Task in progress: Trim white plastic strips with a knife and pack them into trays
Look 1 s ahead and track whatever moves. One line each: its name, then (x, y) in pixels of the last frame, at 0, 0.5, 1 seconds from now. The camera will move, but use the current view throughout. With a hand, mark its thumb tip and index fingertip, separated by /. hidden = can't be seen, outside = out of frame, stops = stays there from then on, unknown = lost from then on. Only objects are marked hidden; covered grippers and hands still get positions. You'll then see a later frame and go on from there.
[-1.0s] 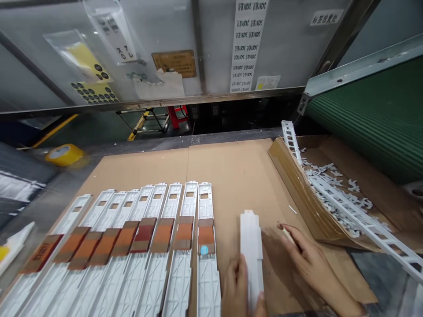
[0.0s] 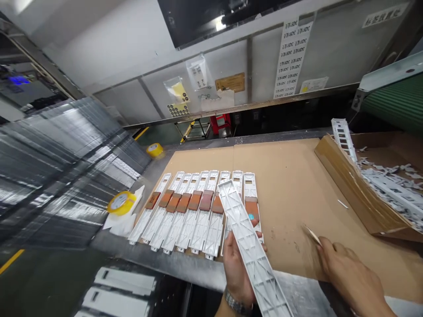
white ribbed plastic strip: (252, 257) (161, 268) (135, 231)
left hand: (234, 231)/(252, 223) (164, 250)/(190, 238) (127, 228)/(149, 225)

